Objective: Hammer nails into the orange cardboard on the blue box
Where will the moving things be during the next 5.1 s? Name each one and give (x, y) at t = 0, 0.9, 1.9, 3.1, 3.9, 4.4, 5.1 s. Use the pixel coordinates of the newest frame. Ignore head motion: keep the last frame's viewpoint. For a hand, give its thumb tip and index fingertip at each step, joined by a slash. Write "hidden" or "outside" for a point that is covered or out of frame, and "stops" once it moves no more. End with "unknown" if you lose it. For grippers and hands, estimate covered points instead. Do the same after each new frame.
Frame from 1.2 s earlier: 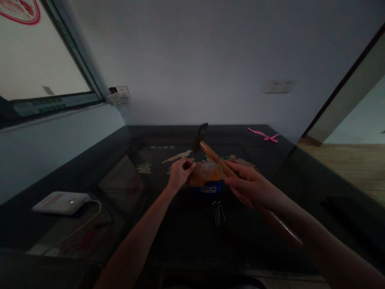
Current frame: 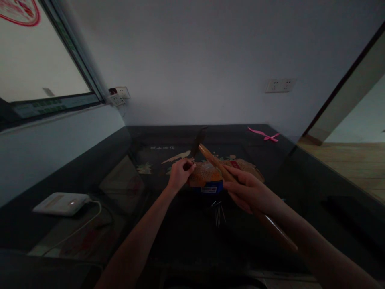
wooden-handled hammer: (224, 171) (239, 172) (249, 174) (239, 176) (230, 172) (229, 169) (231, 173)
left hand: (194, 165)/(193, 167) (191, 162)/(191, 158) (209, 201)/(209, 201) (199, 163)/(196, 161) (199, 165)/(198, 164) stops
right hand: (222, 185)/(215, 166) (244, 182)/(238, 179) (249, 185)/(244, 174) (240, 188)/(232, 174) (230, 185)/(218, 168) (229, 184)/(217, 167) (232, 188)/(219, 169)

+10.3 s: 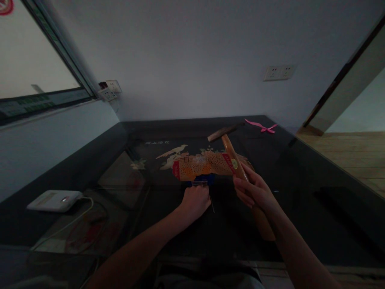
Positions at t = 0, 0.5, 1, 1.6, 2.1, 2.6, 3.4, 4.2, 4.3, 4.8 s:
wooden-handled hammer: (235, 165) (237, 164) (234, 166) (225, 165) (223, 163) (222, 163) (223, 166) (232, 167) (229, 168) (221, 165)
thin steel nail: hidden (200, 167) (191, 156) (192, 156) stops
left hand: (207, 196)/(206, 195) (200, 169)/(200, 167) (191, 154)/(188, 153) (191, 158)/(191, 155) (192, 159)/(193, 158) (192, 160)/(193, 158) (193, 160)/(193, 159) (191, 161)/(191, 156) (192, 160)/(192, 157) (193, 159)/(192, 159)
right hand: (234, 179)/(230, 159) (236, 177)/(231, 161) (233, 179)/(229, 161) (226, 181)/(222, 160) (220, 178)/(213, 156) (220, 181)/(213, 158) (222, 184)/(216, 161) (231, 181)/(226, 161) (229, 183)/(224, 163) (222, 180)/(212, 162)

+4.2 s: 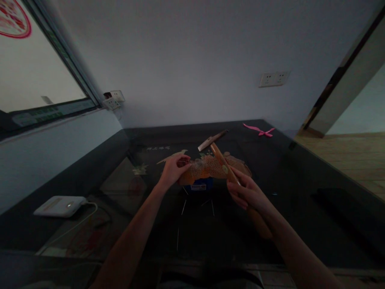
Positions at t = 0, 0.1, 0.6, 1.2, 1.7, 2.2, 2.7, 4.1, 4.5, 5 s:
wooden-handled hammer: (229, 170) (226, 171) (218, 168) (218, 169) (224, 167) (233, 167) (230, 171) (228, 170) (225, 171) (224, 165)
thin steel nail: (185, 190) (185, 190) (185, 190) (185, 190) (185, 190) (185, 190) hidden (194, 159) stops
left hand: (191, 165)/(190, 160) (192, 164)/(191, 161) (192, 163)/(192, 164) (192, 163)/(192, 163) (192, 163)/(193, 163) (171, 159)/(170, 156) (184, 188)/(181, 187) (194, 160)/(193, 158) (193, 161)/(192, 159) (194, 163)/(193, 162)
right hand: (227, 184)/(223, 165) (226, 186)/(221, 166) (218, 183)/(209, 165) (220, 184)/(209, 165) (221, 182)/(215, 161) (232, 180)/(227, 164) (230, 184)/(225, 165) (227, 184)/(225, 167) (225, 186)/(223, 169) (224, 180)/(220, 159)

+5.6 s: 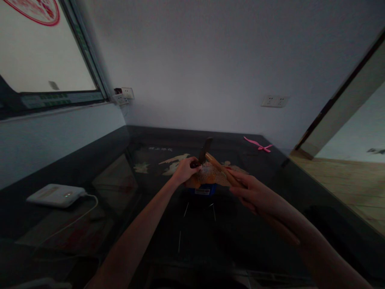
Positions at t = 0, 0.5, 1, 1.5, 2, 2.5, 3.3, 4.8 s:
wooden-handled hammer: (229, 177) (229, 177) (230, 176) (229, 176) (235, 174) (244, 175) (240, 176) (236, 171)
thin steel nail: (186, 210) (186, 210) (186, 210) (186, 210) (186, 210) (186, 210) hidden (202, 167)
left hand: (201, 168)/(200, 166) (200, 169)/(200, 166) (200, 169)/(200, 168) (200, 169)/(200, 167) (201, 169)/(200, 167) (184, 166)/(183, 169) (190, 210)/(192, 210) (202, 167)/(202, 167)
right hand: (230, 190)/(220, 172) (230, 191)/(221, 174) (231, 190)/(222, 171) (231, 193)/(223, 174) (237, 188)/(232, 171) (244, 184)/(238, 171) (241, 188)/(235, 171) (237, 186)/(228, 166)

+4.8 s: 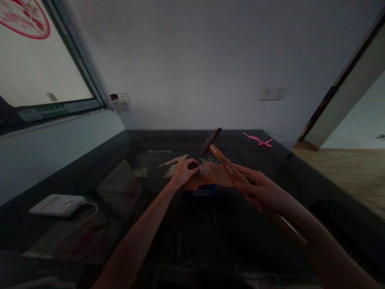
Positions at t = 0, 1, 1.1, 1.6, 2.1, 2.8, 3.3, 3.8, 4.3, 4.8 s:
wooden-handled hammer: (232, 170) (228, 176) (232, 172) (231, 175) (233, 170) (241, 170) (239, 171) stops
thin steel nail: (179, 245) (179, 245) (179, 245) (179, 245) (179, 245) (179, 245) (187, 224) (194, 205) (196, 191) (204, 161)
left hand: (200, 168)/(200, 168) (200, 169)/(199, 169) (200, 169)/(199, 169) (200, 170)/(200, 169) (200, 170)/(200, 169) (184, 223)/(176, 230) (178, 231)/(179, 234) (195, 206)/(195, 204) (195, 192)/(198, 192) (203, 161)/(206, 158)
right hand: (233, 186)/(225, 165) (232, 191)/(222, 169) (233, 190)/(223, 167) (232, 190)/(221, 168) (233, 185)/(227, 166) (241, 181)/(235, 164) (239, 183)/(233, 167) stops

